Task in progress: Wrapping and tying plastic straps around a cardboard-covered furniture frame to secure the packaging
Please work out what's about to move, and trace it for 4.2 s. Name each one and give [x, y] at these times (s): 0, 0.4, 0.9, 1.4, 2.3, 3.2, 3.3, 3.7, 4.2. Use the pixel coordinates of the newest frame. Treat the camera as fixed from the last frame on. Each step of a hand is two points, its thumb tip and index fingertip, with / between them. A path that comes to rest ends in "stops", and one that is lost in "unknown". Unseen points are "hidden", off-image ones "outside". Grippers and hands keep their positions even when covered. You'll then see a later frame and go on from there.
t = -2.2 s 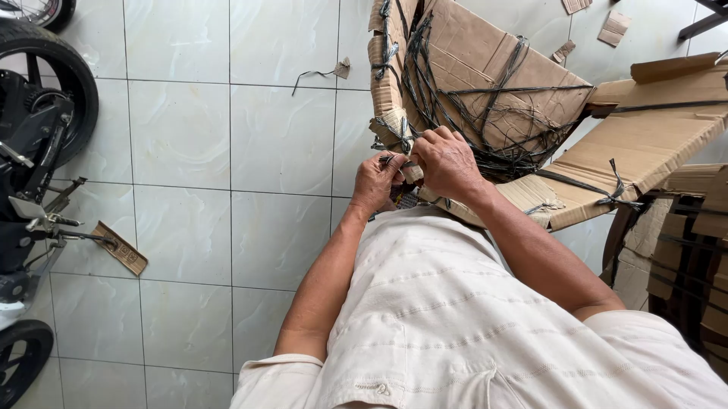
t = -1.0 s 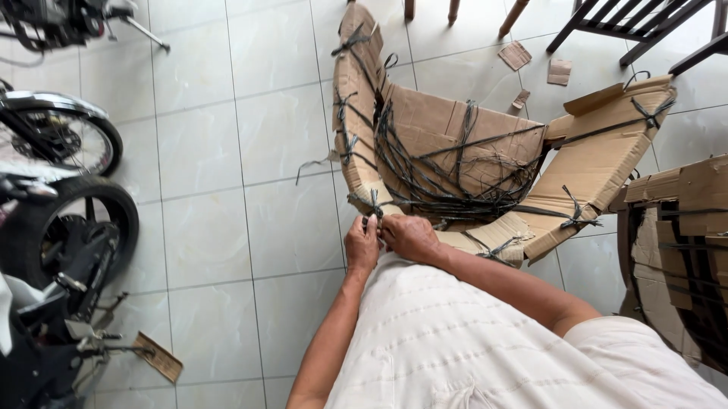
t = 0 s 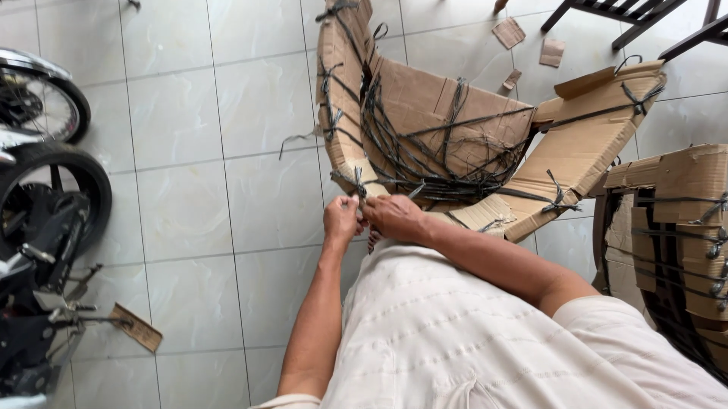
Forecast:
black plastic strap: [361, 204] [367, 218] [370, 215] [367, 215] [384, 203] [369, 196] [362, 188] stops
left hand: [356, 196]/[357, 204] [345, 203]/[342, 202] [380, 221]/[368, 208] [364, 215]/[363, 222] [358, 210]/[363, 220] [374, 201]/[376, 206] [373, 203]/[375, 207] [372, 201]/[375, 207] [367, 197]/[371, 202]
right hand: [372, 230]/[371, 218] [370, 218]/[374, 216] [372, 213]/[374, 214] [367, 203]/[368, 204] [415, 189]/[419, 193] [364, 166]/[355, 168] [369, 166]/[358, 162] [376, 199]/[369, 196] [376, 195]/[377, 200]

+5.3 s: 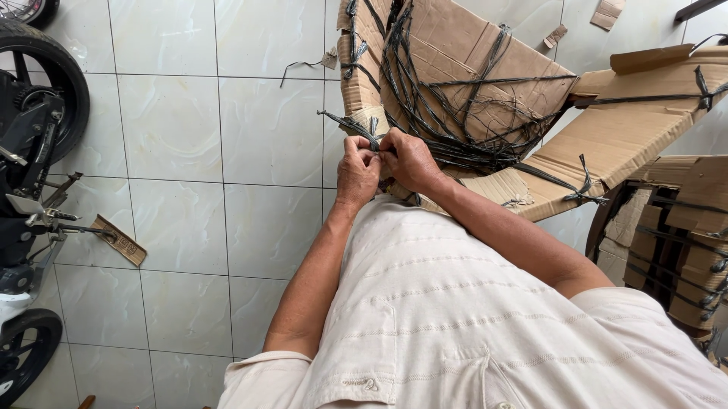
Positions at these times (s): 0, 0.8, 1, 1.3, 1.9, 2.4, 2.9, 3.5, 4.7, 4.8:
black plastic strap: [371, 142] [366, 145] [366, 148] [374, 148] [377, 158] [375, 157] [383, 163] [389, 152] stops
left hand: [377, 157]/[366, 146] [374, 165]/[365, 145] [376, 166]/[371, 145] [375, 164]/[374, 156] [388, 171]/[381, 161] [380, 165]/[377, 167] [374, 177]/[372, 180] [346, 234]/[345, 238] [383, 115]/[339, 103] [380, 106]/[340, 91]
right hand: [382, 156]/[383, 149] [378, 160]/[383, 159] [382, 163]/[387, 162] [382, 161]/[382, 161] [382, 158]/[382, 164] [380, 157]/[381, 162] [390, 147]/[395, 151] [434, 181]/[436, 182] [452, 188]/[450, 191] [451, 186]/[449, 190]

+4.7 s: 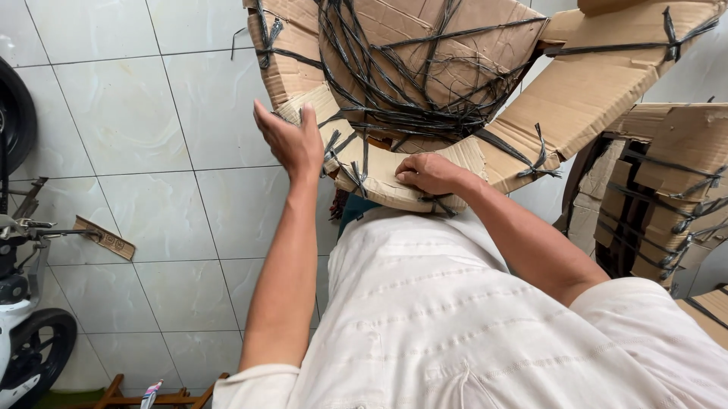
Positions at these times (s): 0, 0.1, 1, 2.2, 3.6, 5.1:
cardboard-wrapped chair with brown seat: [444, 77] [441, 73] [421, 53] [420, 75] [420, 75] [512, 42]
black plastic strap: hidden hidden [381, 93] [442, 138] [454, 258] [618, 212]
left hand: [307, 107]/[255, 100] [309, 93]/[259, 82] [294, 96]/[252, 76] [418, 155]/[419, 170] [418, 217]/[406, 235] [628, 145]/[639, 87]
right hand: [397, 177]/[397, 177] [396, 174]/[397, 177] [393, 103]/[387, 83] [438, 197]/[426, 177] [501, 277]/[501, 260] [623, 212]/[617, 211]

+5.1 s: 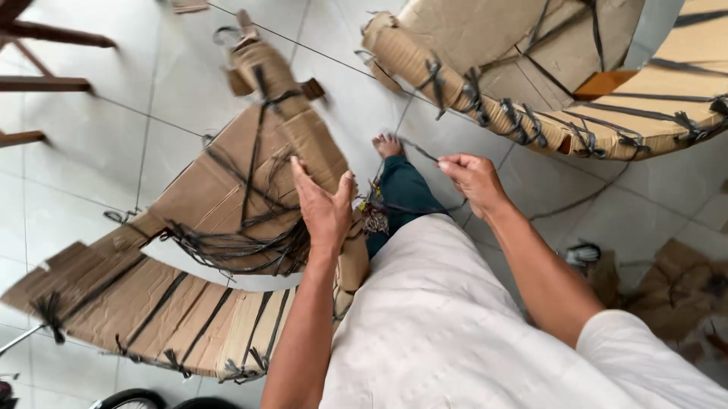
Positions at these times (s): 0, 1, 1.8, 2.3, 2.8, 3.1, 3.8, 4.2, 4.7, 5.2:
cardboard-wrapped chair with brown seat: [227, 222] [205, 179] [230, 249] stops
black plastic strap: [438, 165] [344, 126] [313, 114] [265, 143] [319, 127] [316, 120] [309, 129] [318, 129] [306, 135] [299, 137]
left hand: [346, 175]/[291, 155] [316, 155]/[278, 133] [308, 114]/[314, 113] [258, 144]/[268, 143] [304, 126]/[308, 123] [311, 127]/[316, 118] [309, 126]/[321, 142] [306, 129]/[314, 135] [305, 128]/[316, 132] [287, 119]/[300, 132]
right hand: [439, 163]/[439, 161] [342, 133]/[340, 129] [354, 134]/[355, 136] [348, 117]/[356, 126] [336, 119]/[346, 128] [326, 129]/[337, 134] [308, 124]/[314, 125] [332, 119]/[325, 119] [313, 144]/[283, 131] [306, 144]/[300, 136]

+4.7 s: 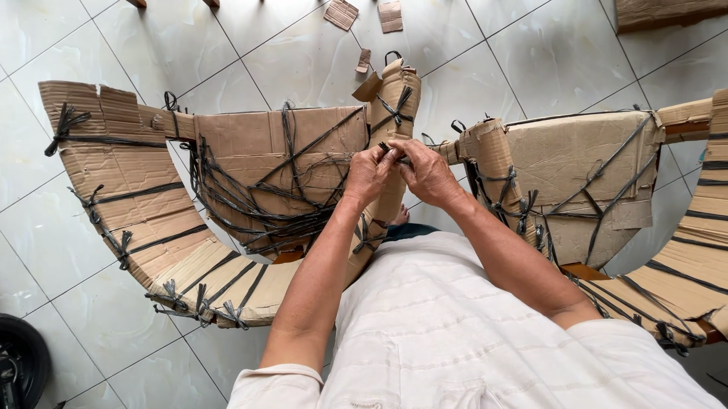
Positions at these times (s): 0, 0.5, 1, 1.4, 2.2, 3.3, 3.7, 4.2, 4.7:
left hand: [394, 152]/[397, 160] [391, 137]/[389, 152] [378, 136]/[377, 129] [383, 169]/[381, 171] [385, 141]/[394, 143] [403, 154]/[403, 152] [400, 143]/[398, 143] [389, 138]/[388, 133] [396, 155]/[385, 128]
right hand: [400, 164]/[390, 140] [394, 160]/[396, 152] [393, 169]/[393, 171] [396, 158]/[392, 160] [428, 156]/[428, 163] [402, 144]/[393, 142] stops

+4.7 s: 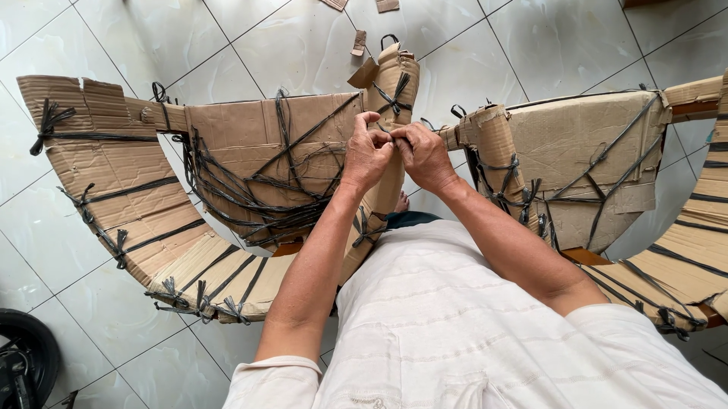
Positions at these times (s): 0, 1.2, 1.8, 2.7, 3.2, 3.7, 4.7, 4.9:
cardboard-wrapped chair with brown seat: [254, 184] [254, 184] [254, 184] [250, 180] [253, 186] [254, 196] [257, 211] [260, 207]
left hand: [391, 146]/[379, 118] [392, 149]/[392, 142] [389, 147]/[389, 146] [396, 205]/[370, 176] [397, 209]/[372, 181] [252, 263]/[215, 261] [215, 295]/[189, 304] [217, 291]/[190, 303]
right hand: [397, 138]/[390, 136] [395, 140]/[394, 143] [396, 139]/[396, 140] [434, 145]/[434, 144] [378, 178]/[392, 169] [366, 188]/[399, 169] [379, 180]/[400, 170] [384, 176]/[406, 166]

